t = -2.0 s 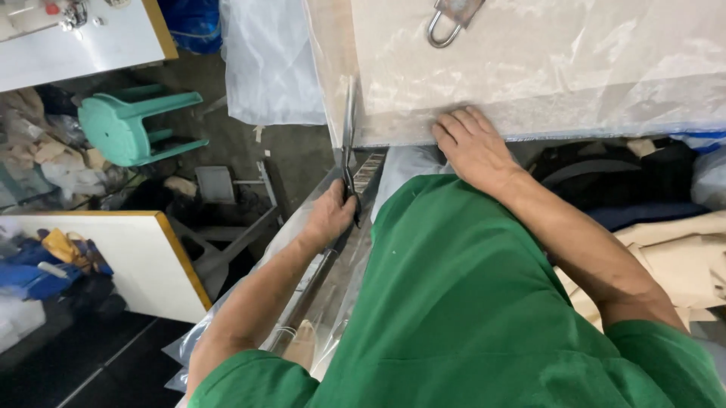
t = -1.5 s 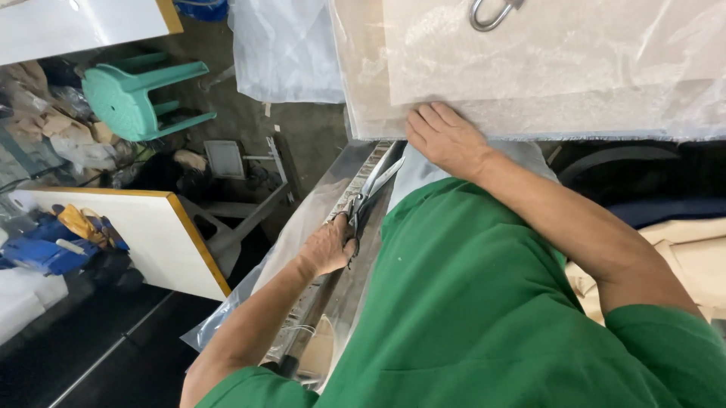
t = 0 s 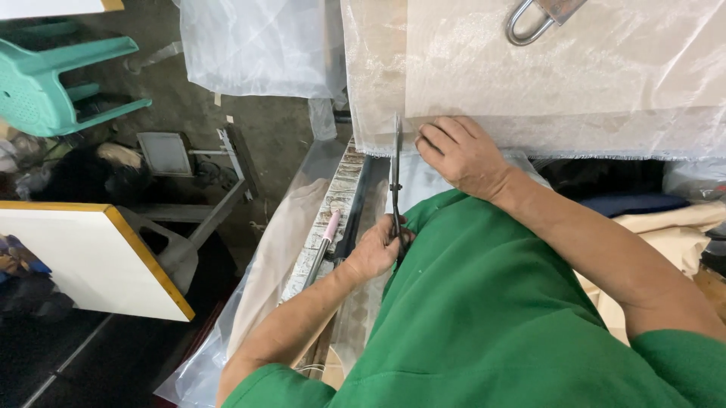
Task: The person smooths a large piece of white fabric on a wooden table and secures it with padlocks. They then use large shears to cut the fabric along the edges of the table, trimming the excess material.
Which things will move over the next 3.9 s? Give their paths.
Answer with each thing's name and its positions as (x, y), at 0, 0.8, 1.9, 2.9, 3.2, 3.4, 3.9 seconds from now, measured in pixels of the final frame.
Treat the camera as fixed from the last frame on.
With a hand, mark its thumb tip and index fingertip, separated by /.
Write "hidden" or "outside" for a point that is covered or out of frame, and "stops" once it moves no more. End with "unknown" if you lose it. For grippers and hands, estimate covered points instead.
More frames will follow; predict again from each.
large metal shears: (396, 186) (395, 155) (396, 97) (397, 31) (400, 24) (397, 26) outside
left hand: (410, 236)/(407, 223) (410, 210)/(410, 202) (409, 161)/(411, 155) (407, 103)/(409, 114) (422, 107)/(423, 111) (421, 102)/(424, 110) (409, 58)/(415, 66)
right hand: (421, 144)/(417, 136) (423, 146)/(421, 140) (427, 149)/(422, 139) (422, 153)/(416, 137) (386, 145)/(383, 132) (372, 138)/(370, 120) (365, 127)/(372, 108)

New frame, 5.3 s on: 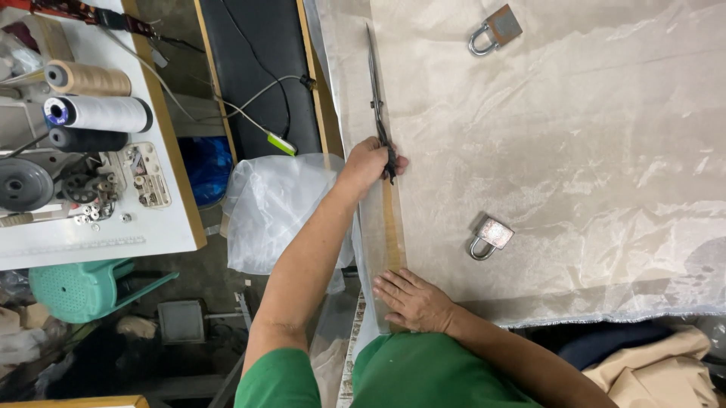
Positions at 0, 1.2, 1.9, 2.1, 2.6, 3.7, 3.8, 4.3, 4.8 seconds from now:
large metal shears: (377, 104) outside outside outside outside (469, 144) stops
sheer white fabric offcut strip: (369, 221) (369, 221) (369, 221) (369, 221) (369, 221) (343, 138) (351, 163) (292, 183) (223, 261)
left hand: (397, 150)/(397, 152) (367, 23)/(383, 27) (343, 15)/(361, 18) (306, 4)/(312, 28) outside (390, 170)/(355, 144) (379, 187)/(341, 167) (214, 215)/(221, 210) (24, 345)/(26, 334)
right hand: (383, 318)/(374, 290) (383, 315)/(375, 287) (385, 315)/(375, 286) (386, 314)/(376, 286) (387, 315)/(376, 287) (382, 320)/(372, 293) (382, 319)/(369, 293) (378, 313)/(370, 285) (361, 311)/(354, 291)

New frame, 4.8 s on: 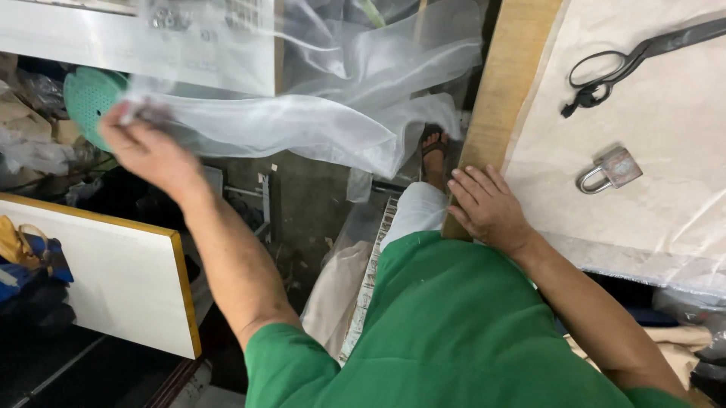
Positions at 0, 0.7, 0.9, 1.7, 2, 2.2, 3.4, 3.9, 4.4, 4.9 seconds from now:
sheer white fabric offcut strip: (312, 113) (296, 170) (329, 170) (281, 113) (300, 103) (328, 99) (351, 79) (375, 88) stops
left hand: (128, 118)/(131, 106) (182, 342)/(214, 327) (297, 201)/(283, 161) (241, 133)/(245, 141) (268, 118)/(277, 118) (305, 100)/(302, 101) (326, 92)/(312, 83) (395, 154)/(394, 148) (464, 129)/(456, 113) (475, 124)/(465, 125)
right hand: (447, 206)/(450, 183) (360, 129)/(337, 119) (398, 162)/(387, 158) (447, 190)/(444, 173) (455, 190)/(453, 171) (453, 197)/(451, 179) (454, 194)/(453, 177) (476, 225)/(481, 221) (505, 266)/(502, 267) (545, 252)/(523, 253)

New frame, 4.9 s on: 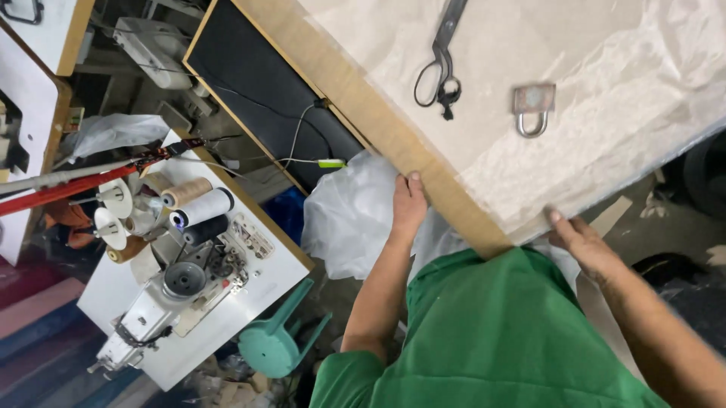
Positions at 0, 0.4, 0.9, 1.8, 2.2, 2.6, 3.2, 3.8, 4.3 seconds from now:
large metal shears: (444, 43) (444, 43) (444, 43) (444, 43) (444, 43) (443, 31) (478, 29) (484, 29) (484, 29)
large sheer white fabric sheet: (556, 62) (556, 62) (556, 62) (556, 62) (556, 62) (556, 62) (556, 62) (445, 8) (477, 0)
left hand: (413, 175)/(415, 177) (408, 121)/(392, 97) (386, 102)/(372, 90) (357, 102)/(349, 99) (378, 85)/(390, 69) (375, 83)/(387, 75) (373, 68)/(386, 69) (378, 72)/(384, 68) (368, 74)/(374, 71)
right hand: (550, 208)/(560, 215) (563, 203)/(576, 216) (581, 210)/(613, 208) (429, 160)/(442, 137) (413, 137)/(428, 130) (413, 69)/(442, 44) (467, 55)/(483, 41) (408, 106)/(416, 98) (407, 112)/(412, 109)

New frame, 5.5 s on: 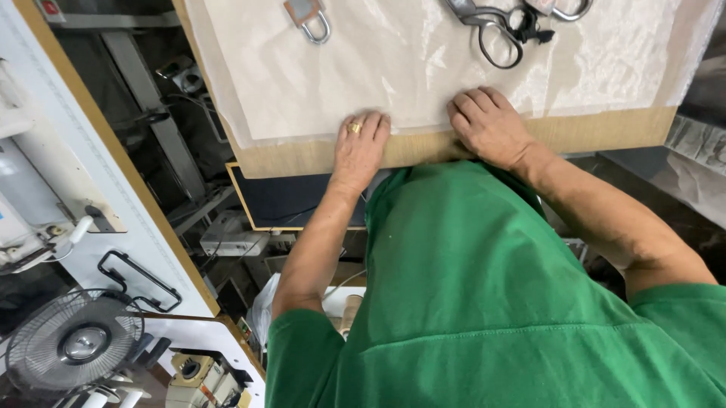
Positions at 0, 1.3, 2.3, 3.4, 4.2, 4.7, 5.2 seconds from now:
large metal shears: (476, 15) (476, 15) (476, 15) (476, 15) outside outside (381, 50)
smaller rusty padlock: (306, 16) (306, 16) (308, 10) (286, 5) stops
large sheer white fabric sheet: (408, 51) outside stops
left hand: (384, 128)/(387, 118) (356, 112)/(339, 83) (319, 24)/outside (386, 136)/(364, 102) (330, 154)/(312, 130) (325, 156)/(316, 131) (353, 131)/(361, 114)
right hand: (451, 120)/(453, 111) (392, 106)/(386, 55) (396, 108)/(392, 65) (533, 78)/(552, 39) (469, 26)/outside (469, 21)/outside (384, 73)/(381, 71)

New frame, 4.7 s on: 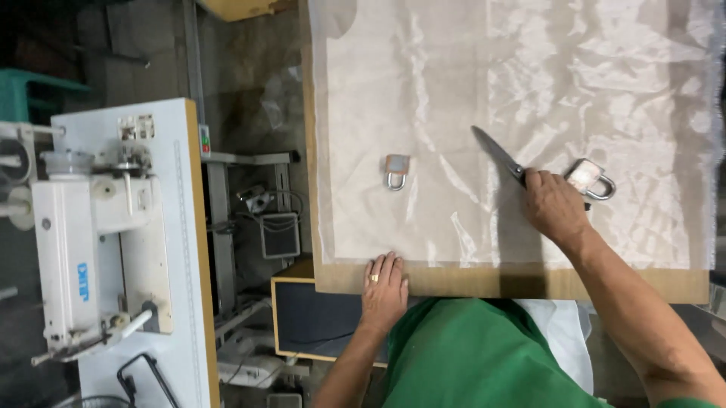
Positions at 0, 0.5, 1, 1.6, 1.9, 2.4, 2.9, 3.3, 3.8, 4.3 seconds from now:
large metal shears: (520, 173) (478, 208) (407, 209) (347, 282) (354, 267) (362, 262) (363, 262) (365, 263) (351, 300) (329, 328)
left hand: (406, 281)/(400, 259) (441, 262)/(444, 249) (409, 257)/(417, 250) (356, 323)/(353, 304) (364, 306)/(360, 291) (372, 304)/(369, 289) (368, 305)/(372, 305) (367, 307)/(374, 305) (358, 340)/(351, 339) (333, 370)/(324, 367)
right hand: (530, 194)/(534, 178) (478, 222)/(472, 220) (404, 219)/(399, 223) (446, 236)/(451, 220) (635, 268)/(658, 259) (665, 267)/(688, 259) (664, 268)/(689, 259) (647, 264)/(684, 259) (496, 239)/(510, 216) (388, 245)/(383, 204)

